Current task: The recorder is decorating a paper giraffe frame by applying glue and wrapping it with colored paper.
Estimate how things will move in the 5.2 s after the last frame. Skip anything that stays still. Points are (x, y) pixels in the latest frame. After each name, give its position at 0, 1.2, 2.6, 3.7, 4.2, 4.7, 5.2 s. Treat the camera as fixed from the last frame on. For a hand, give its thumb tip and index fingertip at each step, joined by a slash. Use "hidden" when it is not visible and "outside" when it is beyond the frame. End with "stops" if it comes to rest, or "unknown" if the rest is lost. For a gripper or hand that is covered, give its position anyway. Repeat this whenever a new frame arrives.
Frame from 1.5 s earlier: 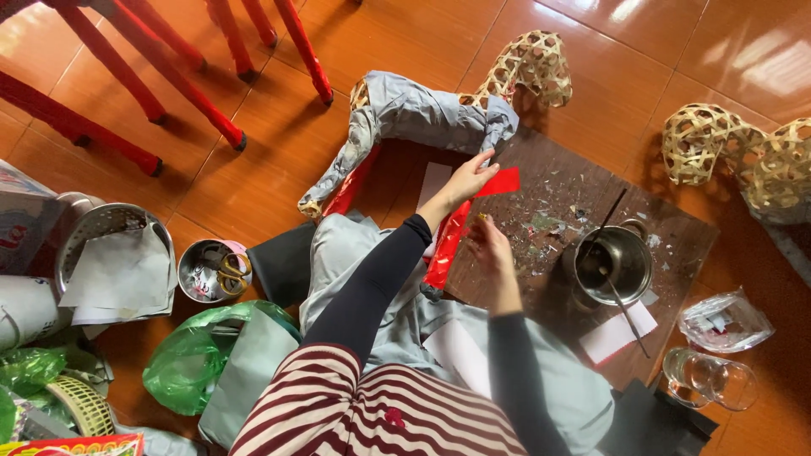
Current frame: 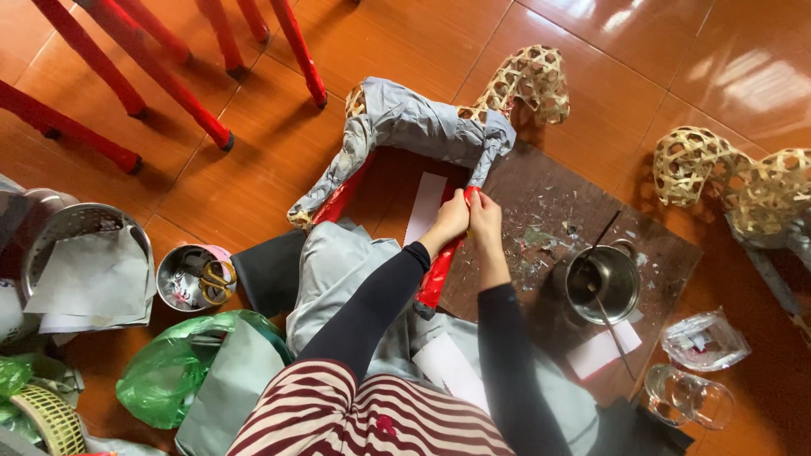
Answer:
bamboo giraffe frame with grey paper body and red legs: (424, 127) (443, 131) (541, 171) (524, 138) stops
shiny red paper strip: (469, 199) (475, 224) (598, 218) stops
stack of grey-green paper sheets: (231, 386) (231, 386) (231, 386) (231, 386) (231, 386) (290, 391) (294, 390)
left hand: (474, 204)/(464, 196) (315, 202)/(332, 201) (463, 240)/(472, 234) (200, 301)/(203, 300) (257, 322)/(261, 329) (263, 342)/(247, 335) (267, 354)/(231, 341)
right hand: (472, 190)/(470, 190) (483, 243)/(455, 242) (505, 296)/(498, 294) (386, 391)/(379, 398) (391, 381)/(389, 396) (394, 372)/(389, 383) (394, 371)/(388, 382)

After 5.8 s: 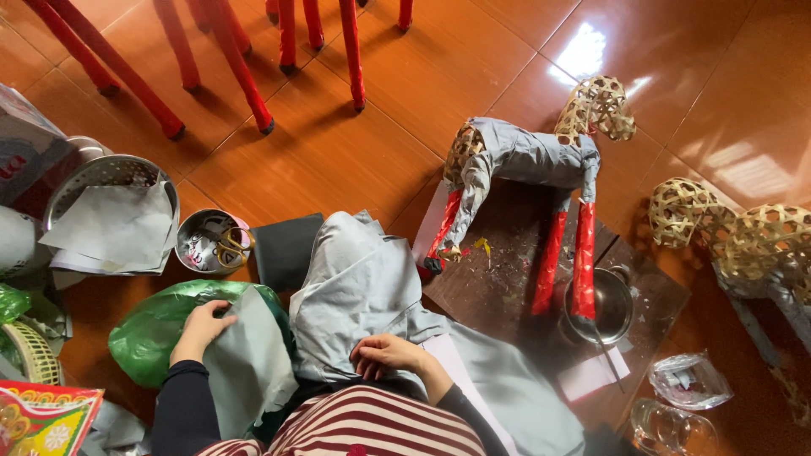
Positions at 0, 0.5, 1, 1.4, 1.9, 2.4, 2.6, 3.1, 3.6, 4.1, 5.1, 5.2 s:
stack of grey-green paper sheets: (250, 361) (250, 361) (240, 369) (215, 352) (311, 283) (358, 231) (360, 228) (361, 231) (347, 224) (341, 220) (370, 212) (364, 217)
left hand: (240, 316)/(230, 300) (241, 322)/(225, 306) (230, 328)/(225, 325) (192, 292)/(195, 290) (285, 220)/(296, 214) (292, 178)/(298, 182) (293, 181)/(299, 182) (301, 186)/(307, 179) (301, 213)/(295, 184) (290, 210)/(290, 190) (330, 228)/(336, 210) (322, 232)/(329, 217)
right hand: (360, 349)/(352, 360) (359, 349)/(352, 361) (360, 349)/(352, 360) (360, 346)/(353, 357) (373, 315)/(365, 318) (451, 283)/(397, 269) (449, 282)/(416, 265) (436, 221)/(411, 211) (422, 250)/(399, 246) (397, 271)/(391, 255) (371, 277)/(371, 259) (389, 264)/(391, 258)

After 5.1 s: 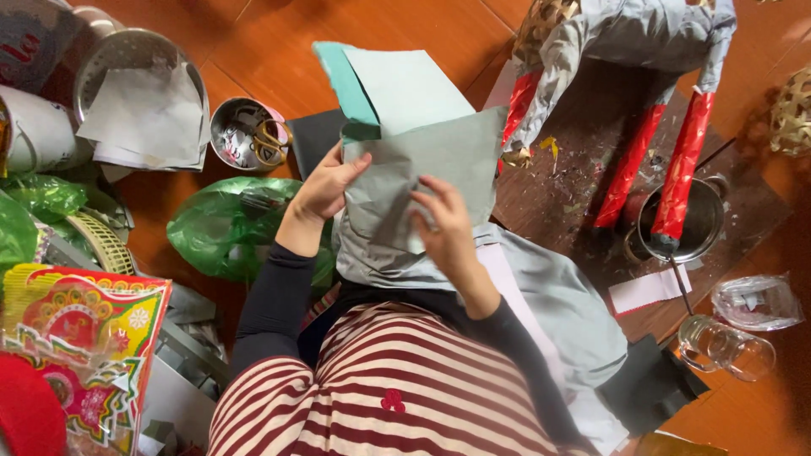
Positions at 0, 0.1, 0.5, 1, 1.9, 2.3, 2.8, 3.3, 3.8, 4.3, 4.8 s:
stack of grey-green paper sheets: (412, 142) (405, 146) (388, 166) (394, 169) (383, 139) (391, 166) (389, 150) (397, 143) (390, 139) (316, 184) (284, 281)
single grey-green paper sheet: hidden hidden hidden (399, 198) (390, 196) (369, 235) (432, 226) (478, 220) (525, 202) (563, 211) (522, 237)
left hand: (366, 156)/(374, 133) (358, 160)/(366, 140) (333, 175)/(328, 158) (329, 165)/(321, 143) (326, 159)/(332, 160) (330, 165)/(329, 161) (351, 200)/(366, 181) (400, 186)/(399, 184) (382, 160)/(383, 159) (228, 181)/(231, 182) (319, 231)/(311, 197)
right hand: (413, 216)/(414, 196) (434, 202)/(436, 195) (479, 356)/(467, 346) (462, 182)/(461, 186) (454, 196)/(453, 188) (417, 276)/(410, 273) (504, 220)/(506, 213) (551, 210)/(547, 217) (603, 226)/(595, 230) (626, 243)/(626, 237) (604, 226)/(595, 229)

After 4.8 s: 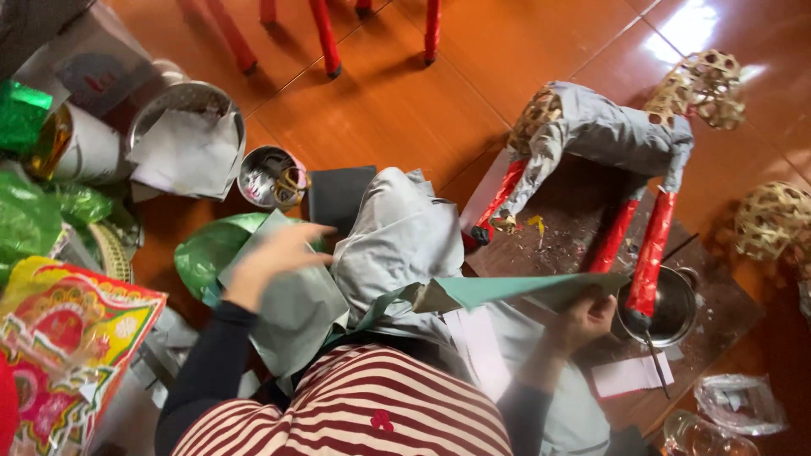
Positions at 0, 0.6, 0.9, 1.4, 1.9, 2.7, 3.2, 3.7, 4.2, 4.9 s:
bamboo giraffe frame with grey paper body and red legs: (615, 134) (615, 134) (615, 134) (615, 134) (615, 134) (688, 173) (691, 167) (665, 156) (654, 160) (653, 159)
stack of grey-green paper sheets: (289, 301) (297, 271) stops
single grey-green paper sheet: (520, 291) (589, 304) (550, 296) (529, 258) (512, 311) (536, 245) (521, 249) (516, 267) (516, 260) (517, 254)
left hand: (331, 259)/(329, 228) (326, 258)/(329, 269) (286, 263)/(265, 215) (489, 257)/(491, 248) (509, 294)/(541, 277) (562, 190)/(560, 187) (560, 190)/(552, 197) (542, 213)/(539, 182) (545, 248)/(543, 230) (530, 236)/(533, 245)
right hand: (596, 289)/(588, 291) (660, 356)/(656, 351) (624, 326)/(620, 321) (562, 314)/(556, 314) (566, 293)/(583, 262) (588, 216)/(628, 203) (553, 223)/(557, 212) (537, 226)/(524, 224) (572, 243)/(568, 234) (513, 264)/(527, 251)

